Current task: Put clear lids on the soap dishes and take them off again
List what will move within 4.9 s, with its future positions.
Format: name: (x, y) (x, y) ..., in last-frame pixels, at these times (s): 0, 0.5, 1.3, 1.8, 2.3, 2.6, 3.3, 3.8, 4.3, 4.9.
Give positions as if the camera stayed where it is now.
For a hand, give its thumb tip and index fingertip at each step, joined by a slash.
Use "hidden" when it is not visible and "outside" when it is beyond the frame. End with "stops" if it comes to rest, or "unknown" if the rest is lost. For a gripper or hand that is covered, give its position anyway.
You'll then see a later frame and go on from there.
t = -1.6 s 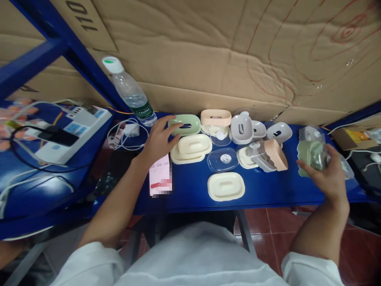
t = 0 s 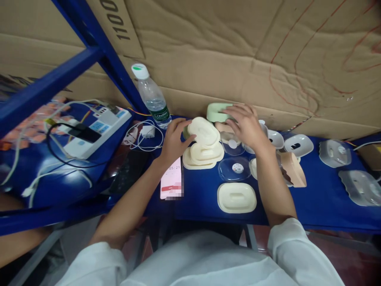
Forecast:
green soap dish: (221, 112) (229, 121) stops
grey soap dish: (361, 188) (361, 188) (247, 141) (187, 124) (191, 122) (211, 111) (180, 127) stops
grey soap dish: (335, 153) (335, 153) (335, 153) (335, 153) (335, 153) (335, 153) (329, 154) (331, 162) (221, 166) (237, 148)
cream soap dish base: (204, 131) (200, 134) (202, 137) (203, 140) (203, 140) (203, 140) hidden hidden hidden hidden
cream soap dish base: hidden hidden hidden hidden (189, 135) (195, 140) (192, 139) (204, 138) (210, 138) (201, 138)
clear plastic lid: (364, 185) (308, 161) (248, 135) (220, 113) (234, 172) stops
clear plastic lid: (338, 151) (338, 151) (338, 151) (338, 151) (338, 151) (338, 151) (332, 151) (335, 161) (225, 164) (240, 146)
left hand: (195, 136)/(191, 124) (195, 139)/(196, 133) (199, 153)/(198, 122) (188, 133)/(175, 110) (189, 134)/(180, 111) (195, 136)/(183, 116) (198, 142)/(194, 137) (205, 149)/(205, 133) (206, 149)/(208, 135) (196, 159)/(201, 149)
right hand: (225, 121)/(218, 114) (333, 158)/(370, 151) (242, 157)/(250, 122) (215, 121)/(216, 101) (195, 131)/(192, 126) (212, 121)/(205, 116) (332, 134)/(336, 141) (323, 155)/(343, 161) (219, 185)/(222, 171) (232, 161)/(240, 146)

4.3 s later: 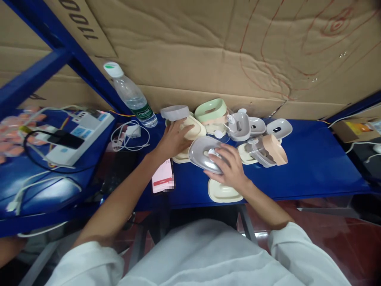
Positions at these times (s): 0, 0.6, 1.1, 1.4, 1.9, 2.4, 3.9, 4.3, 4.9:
grey soap dish: (207, 154) (219, 136) (217, 128) (212, 134) (205, 129) (192, 103) (183, 100) (191, 109) (191, 109)
cream soap dish base: (224, 191) (224, 191) (223, 169) (221, 166) stops
cream soap dish base: (192, 129) (182, 138) stops
clear plastic lid: (209, 152) (222, 133) (222, 125) (215, 130) (208, 126) (196, 98) (224, 108) stops
left hand: (192, 142)/(193, 128) (183, 151)/(187, 141) (217, 189)/(225, 183) (180, 180)/(180, 164) (176, 162)/(168, 137) (189, 112)/(176, 88) (176, 118)/(163, 98) (177, 126)/(174, 110) (221, 207)/(228, 198)
right hand: (206, 172)/(207, 159) (216, 149)/(222, 134) (217, 141)/(222, 121) (211, 143)/(216, 124) (206, 144)/(209, 125) (192, 106)/(194, 90) (189, 114)/(181, 108) (216, 109)/(208, 98) (229, 182)/(224, 169)

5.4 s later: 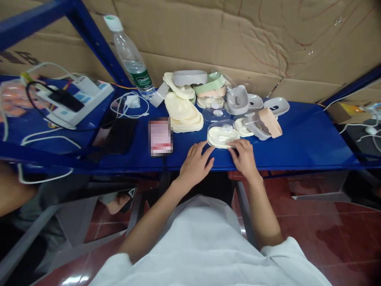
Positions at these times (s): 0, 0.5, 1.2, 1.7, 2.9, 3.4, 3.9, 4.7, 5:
grey soap dish: (190, 78) (190, 78) (190, 78) (190, 78) (190, 78) (190, 78) (190, 78) (190, 78) (182, 63)
cream soap dish base: (223, 137) (232, 115) (249, 93) stops
cream soap dish base: (180, 107) (180, 107) (180, 107) (179, 109) (206, 152) (203, 148) (208, 149) stops
clear plastic lid: (223, 131) (223, 131) (223, 131) (219, 141) (227, 135) (224, 132) (263, 105) (272, 104) (272, 104)
left hand: (212, 158)/(214, 147) (211, 158)/(214, 148) (211, 158)/(214, 150) (180, 131)/(192, 125) (203, 168)/(210, 157) (198, 154)/(209, 151) (206, 170)/(211, 155) (200, 158)/(204, 149) (198, 158)/(202, 149)
right hand: (229, 148)/(227, 145) (237, 128)/(236, 125) (252, 100)/(250, 97) (210, 144)/(211, 138) (219, 130)/(216, 128) (214, 137)/(215, 137) (253, 99)/(250, 100) (205, 84)/(203, 71) (190, 78)/(187, 71)

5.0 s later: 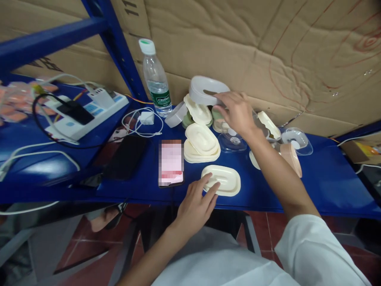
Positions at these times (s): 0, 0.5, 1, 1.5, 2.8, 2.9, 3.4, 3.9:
grey soap dish: (209, 91) (228, 182) (220, 180) (218, 178) (217, 187) (218, 188) (218, 185) (218, 185)
cream soap dish base: (221, 180) (204, 179) hidden hidden hidden hidden hidden hidden
clear plastic lid: (232, 142) (232, 142) (232, 142) (232, 142) (231, 142) (232, 144) (254, 158) (260, 191)
left hand: (214, 195)/(219, 184) (208, 200)/(219, 190) (208, 201)/(213, 185) (206, 195)/(211, 185) (211, 205)/(211, 202) (211, 206)/(211, 201) (210, 204)/(209, 192) (211, 202)/(210, 188)
right hand: (216, 108)/(213, 100) (236, 198)/(231, 193) (233, 198)/(221, 191) (232, 194)/(222, 183) (231, 142)/(230, 139) (232, 140)/(231, 140) (279, 165)/(274, 162) (264, 192)/(270, 174)

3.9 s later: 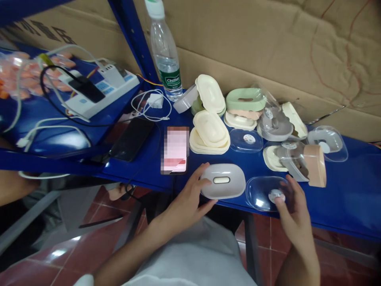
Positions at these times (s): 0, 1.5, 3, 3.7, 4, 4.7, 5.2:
grey soap dish: (186, 99) (186, 99) (186, 99) (190, 97) (190, 98) (187, 96) (208, 113)
grey soap dish: (222, 180) (225, 187) hidden hidden (360, 193) stops
cream soap dish base: (210, 93) (210, 93) (210, 93) (210, 93) (210, 93) (216, 96) (229, 179)
clear plastic lid: (269, 194) (226, 187) hidden hidden (365, 192) stops
left hand: (212, 197)/(213, 183) (213, 203)/(210, 170) (168, 140)/(166, 121) (189, 112)/(184, 89) (190, 111)/(187, 103) (187, 112)/(184, 108) (190, 137)/(201, 126)
right hand: (275, 196)/(285, 177) (219, 207)/(223, 172) unknown

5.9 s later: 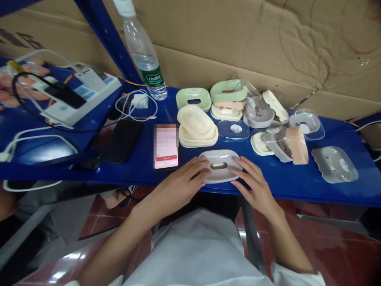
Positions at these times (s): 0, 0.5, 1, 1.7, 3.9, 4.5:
grey soap dish: (219, 166) (218, 163) (213, 167) (208, 167) hidden (357, 154)
clear plastic lid: (233, 130) (233, 130) (234, 145) (212, 167) hidden (360, 152)
left hand: (199, 181)/(215, 175) (208, 185)/(212, 177) (207, 185)/(207, 177) (208, 187)/(201, 151) (193, 177)/(196, 181) (179, 151)/(185, 146)
right hand: (235, 182)/(229, 169) (238, 175)/(231, 161) (237, 162)/(237, 145) (226, 187)/(217, 181) unknown

